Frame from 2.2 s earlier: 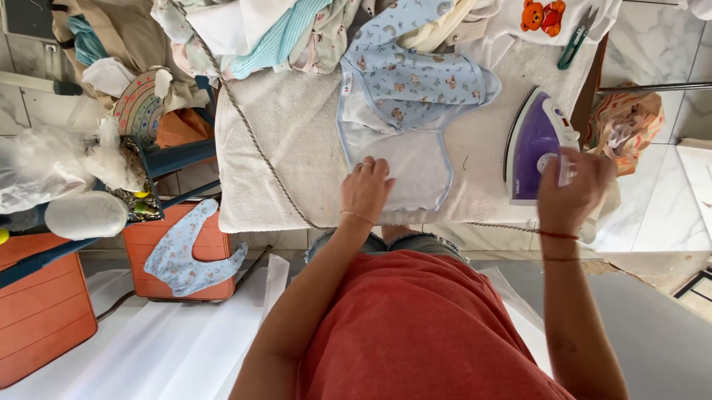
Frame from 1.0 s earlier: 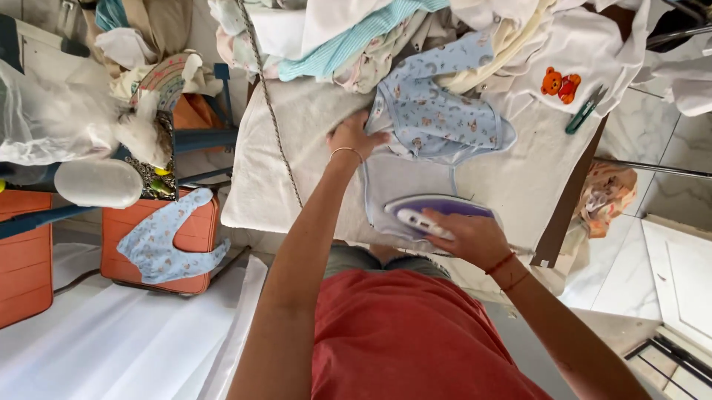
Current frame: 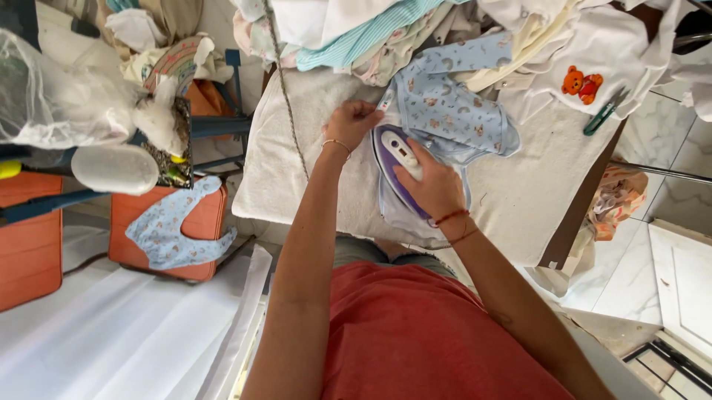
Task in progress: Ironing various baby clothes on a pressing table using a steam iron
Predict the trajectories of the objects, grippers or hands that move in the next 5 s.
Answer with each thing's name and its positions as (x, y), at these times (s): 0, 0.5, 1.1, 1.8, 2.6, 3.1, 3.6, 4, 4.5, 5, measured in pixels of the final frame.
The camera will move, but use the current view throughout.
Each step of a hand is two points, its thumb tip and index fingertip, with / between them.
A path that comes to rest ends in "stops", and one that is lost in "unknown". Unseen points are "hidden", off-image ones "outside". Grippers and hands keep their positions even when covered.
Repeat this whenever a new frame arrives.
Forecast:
purple and white steam iron: (403, 169) (422, 194) (438, 219) (466, 223) (445, 231) (459, 231) (464, 193) (466, 220) (398, 179) (409, 198)
light blue printed baby bodysuit: (439, 124) (438, 134) (434, 138) (429, 148) (434, 136) stops
left hand: (383, 119)/(376, 114) (381, 120)/(378, 118) (349, 208)/(353, 200) (387, 236)/(376, 235) (364, 219)/(360, 218) (362, 217)/(358, 217) (364, 218)/(361, 219) (357, 215)/(358, 217) (342, 198)/(341, 198) (341, 182)/(342, 181)
right hand: (396, 174)/(406, 146) (417, 213)/(409, 188) (434, 243)/(411, 221) (470, 255)/(447, 233) (444, 261)/(426, 240) (456, 261)/(437, 239) (465, 216)/(457, 192) (467, 241)/(460, 216) (389, 179)/(403, 155) (399, 201)/(411, 176)

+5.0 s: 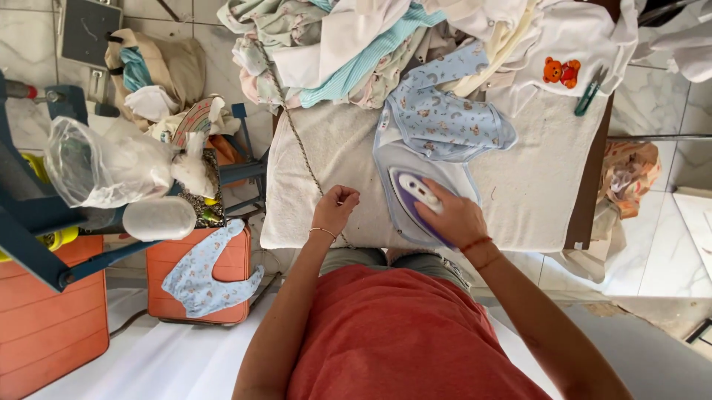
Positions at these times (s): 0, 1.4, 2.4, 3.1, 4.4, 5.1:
purple and white steam iron: (423, 202) (546, 210) stops
light blue printed baby bodysuit: (437, 136) (467, 156) (423, 184) (419, 170) (428, 166) (420, 167)
left hand: (358, 197)/(358, 197) (455, 181)/(463, 178) (398, 134)/(387, 115) (370, 178)/(352, 179) (455, 159)/(460, 150) (468, 170)/(465, 164)
right hand: (414, 204)/(420, 181) (530, 150)/(536, 92) (522, 154)/(531, 147) (440, 211)/(439, 207) (490, 177)/(487, 170) (470, 169)/(470, 163)

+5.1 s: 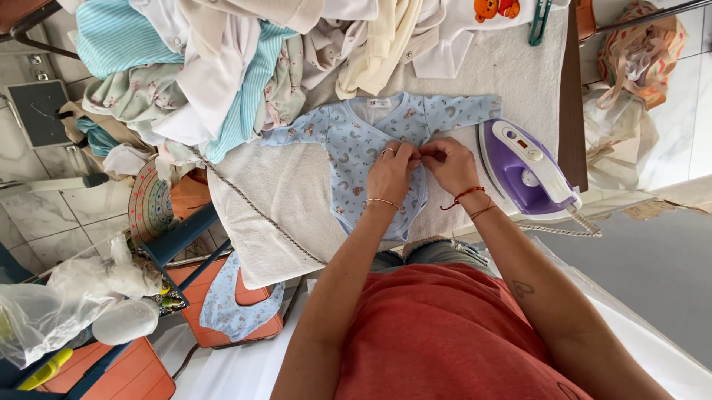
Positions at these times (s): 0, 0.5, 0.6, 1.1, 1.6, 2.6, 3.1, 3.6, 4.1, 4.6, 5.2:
light blue printed baby bodysuit: (376, 161) (373, 163) (371, 163) (374, 164) (387, 172) (391, 176) (393, 178) (397, 179) (411, 189) (403, 197) (399, 196)
left hand: (417, 161)/(411, 156) (418, 143)/(417, 145) (420, 140)/(420, 142) (413, 144)/(407, 144) (354, 211)/(338, 214) (399, 240)/(387, 198) (421, 263)/(428, 253) (367, 225)/(354, 222) (308, 199)/(286, 179) (298, 215)/(298, 231) (294, 217)/(296, 213)
right hand: (421, 156)/(420, 149) (428, 159)/(428, 149) (430, 158)/(429, 148) (421, 159)/(429, 158) (418, 183)/(424, 184) (412, 211)/(423, 202) (437, 210)/(451, 206) (444, 204)/(454, 204) (459, 191)/(461, 186) (365, 180)/(347, 171) (346, 185)/(337, 172)

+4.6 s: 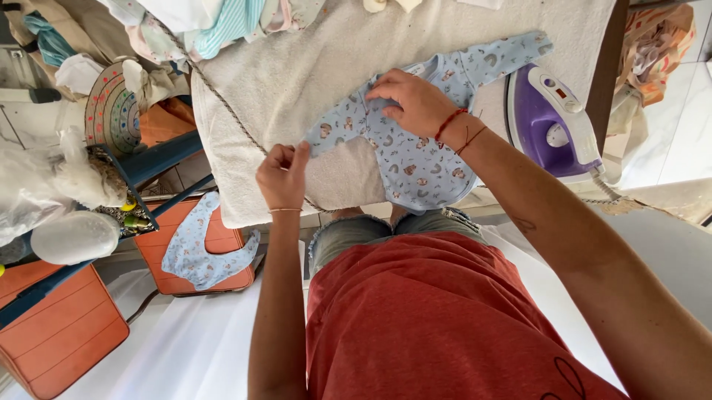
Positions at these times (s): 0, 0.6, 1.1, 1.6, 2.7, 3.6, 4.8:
purple and white steam iron: (552, 122) (552, 122) (552, 122) (549, 124) (336, 142) (322, 149) (454, 126)
left hand: (304, 142)/(301, 161) (299, 144)/(300, 142) (304, 150)/(278, 133) (365, 151)/(316, 111) (235, 186)/(222, 162) (238, 181)/(227, 157) (366, 114)/(354, 90)
right hand: (386, 112)/(367, 99) (363, 116)/(355, 98) (364, 129)/(353, 99) (544, 125)/(588, 110) (296, 133)/(323, 94) (281, 159)/(279, 114) (445, 129)/(436, 94)

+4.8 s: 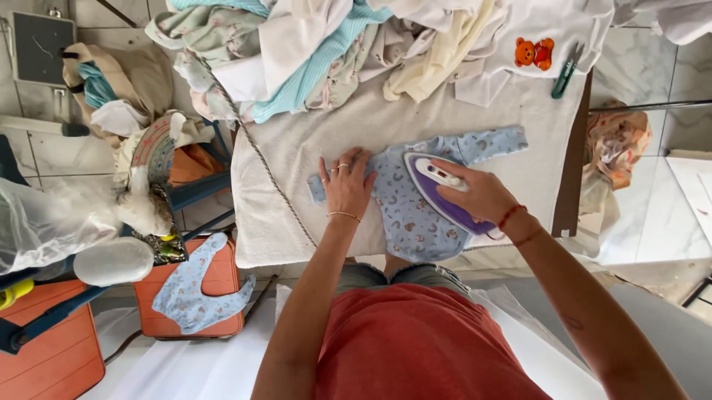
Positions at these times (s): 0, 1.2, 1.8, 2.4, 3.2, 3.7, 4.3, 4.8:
purple and white steam iron: (447, 191) (543, 209) (529, 207) stops
light blue printed baby bodysuit: (421, 200) (421, 200) (417, 200) (310, 300) (190, 300) (187, 290) stops
left hand: (375, 175)/(367, 155) (391, 174)/(366, 164) (360, 198)/(346, 192) outside outside (211, 363)/(199, 363) (381, 258)/(379, 252) (431, 180)/(432, 155)
right hand: (442, 192)/(435, 165) (551, 200)/(562, 176) (463, 155)/(472, 137) (323, 321)/(329, 314) (95, 302)/(83, 308) (222, 329)/(210, 330) (433, 274)/(417, 263) (483, 257)/(472, 243)

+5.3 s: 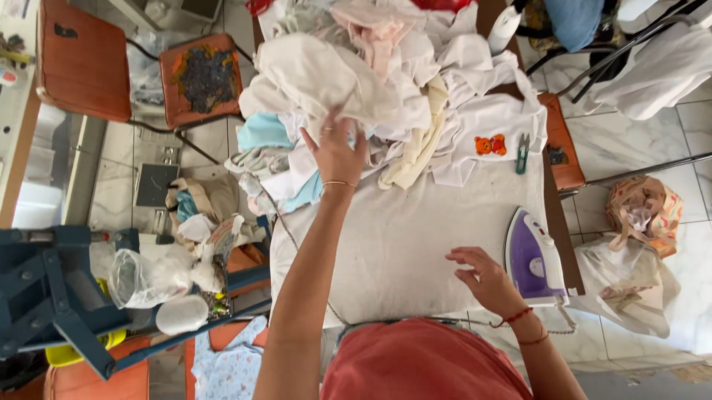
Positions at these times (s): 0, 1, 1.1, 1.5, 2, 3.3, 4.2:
cream baby garment: (320, 78) (389, 273) (404, 267) (551, 68) (470, 25) (470, 25) hidden
pale pink baby pants: (378, 31) (378, 31) (378, 31) (378, 31) (345, 27) (392, 289) (407, 272)
left hand: (359, 133)/(352, 125) (392, 349)/(386, 338) (374, 293)/(358, 293) (377, 251)/(379, 237) (346, 253)/(349, 239) (427, 309)/(407, 253) (421, 263)/(424, 255)
right hand: (457, 273)/(446, 259) (397, 266)/(395, 257) (443, 253)/(445, 237) (624, 59)/(623, 71) (386, 36)/(389, 18) (423, 255)/(432, 243) (428, 264)/(437, 248)

